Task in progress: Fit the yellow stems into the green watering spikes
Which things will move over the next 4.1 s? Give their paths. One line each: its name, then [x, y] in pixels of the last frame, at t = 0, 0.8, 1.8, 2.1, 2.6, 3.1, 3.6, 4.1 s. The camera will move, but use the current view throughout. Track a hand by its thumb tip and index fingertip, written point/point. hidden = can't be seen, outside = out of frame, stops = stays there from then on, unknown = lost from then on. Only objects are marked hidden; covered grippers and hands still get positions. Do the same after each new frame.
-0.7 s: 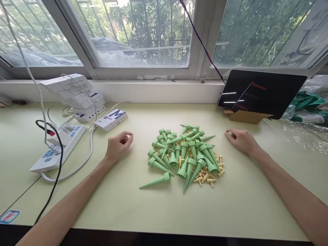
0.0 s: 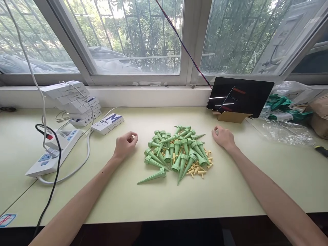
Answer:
green watering spike: [154, 176] [154, 176] [154, 176] [154, 176] [161, 176] [161, 174] [159, 172] [164, 178]
left hand: [138, 137]/[138, 139] [138, 137]/[137, 142] [140, 137]/[139, 141] [157, 166]/[156, 159] [170, 180]/[162, 177] [168, 177]/[163, 176] [167, 173]/[166, 171] [171, 180]/[172, 174]
right hand: [214, 131]/[215, 131] [211, 132]/[211, 132] [212, 129]/[211, 128] [199, 138]/[196, 138] [178, 167]/[178, 160] [178, 165]/[178, 161] [178, 164]/[179, 163] [178, 160]/[179, 162]

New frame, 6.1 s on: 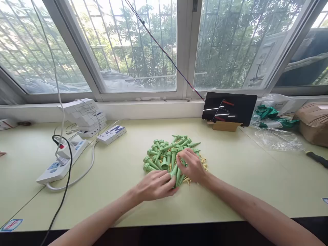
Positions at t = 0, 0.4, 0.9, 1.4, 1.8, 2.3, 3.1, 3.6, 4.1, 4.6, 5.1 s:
green watering spike: [188, 190] [203, 195] [200, 172] [196, 160] hidden hidden hidden [185, 164] [171, 173] [170, 166] [169, 165]
pile of green spikes and yellow stems: [174, 157] [174, 157] [174, 155] [172, 153] [171, 151] [172, 152] [171, 150] stops
left hand: [177, 187]/[176, 182] [209, 206]/[209, 197] [207, 182]/[205, 176] [200, 170]/[199, 167] [200, 170]/[200, 165] [205, 165]/[205, 164] [203, 163]/[201, 159] [191, 172]/[191, 168] [178, 172]/[178, 171] [174, 163]/[174, 164] [172, 162]/[170, 167]
right hand: [179, 159]/[177, 160] [195, 144]/[192, 139] [199, 138]/[196, 138] [196, 140]/[194, 140] [197, 137]/[194, 138] [201, 136]/[198, 137] [199, 138]/[197, 140] [204, 138]/[199, 138] [194, 140]/[193, 142] [174, 155]/[173, 159] [173, 155]/[174, 161]

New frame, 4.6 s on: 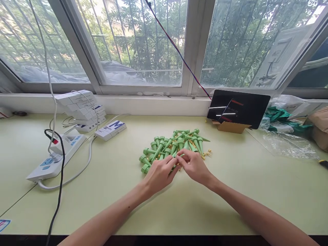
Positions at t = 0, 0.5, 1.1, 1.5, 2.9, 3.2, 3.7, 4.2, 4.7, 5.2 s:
green watering spike: [172, 168] [171, 167] [171, 172] [171, 176] [171, 172] [169, 168] [170, 167] [169, 167] [167, 163] [162, 155]
left hand: [177, 165]/[176, 166] [175, 164]/[173, 170] [175, 169]/[172, 176] [177, 170]/[173, 177] [178, 168]/[178, 171] [177, 165]/[178, 165] [177, 164]/[178, 165] [176, 163]/[177, 164] [176, 162]/[176, 158] [166, 155]/[167, 147]
right hand: [177, 156]/[176, 161] [177, 157]/[177, 163] [199, 121]/[200, 124] [192, 139]/[187, 138] [204, 138]/[203, 135] [188, 156]/[183, 149] [184, 164]/[175, 161] [183, 165]/[177, 163] [183, 163]/[181, 165] [185, 162]/[182, 161]

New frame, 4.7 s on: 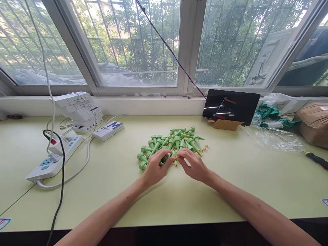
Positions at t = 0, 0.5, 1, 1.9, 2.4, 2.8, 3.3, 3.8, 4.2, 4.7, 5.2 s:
green watering spike: [163, 159] [159, 152] [163, 164] [173, 159] [174, 160] [173, 162] [176, 159] [176, 158] [176, 160] [175, 160] [174, 162]
left hand: [172, 158]/[172, 155] [163, 152]/[163, 144] [161, 147]/[165, 147] [167, 149]/[172, 149] [169, 151]/[172, 147] [168, 152]/[172, 149] [171, 155]/[171, 148] [173, 158]/[170, 150] [173, 157]/[173, 149] stops
right hand: [179, 159]/[177, 160] [180, 158]/[178, 157] [181, 158]/[174, 156] [181, 156]/[175, 154] [181, 157]/[174, 154] [180, 157]/[174, 155] [181, 156]/[175, 154] [182, 155]/[176, 154] [182, 155]/[176, 155] [182, 155]/[177, 155] [181, 154]/[181, 159]

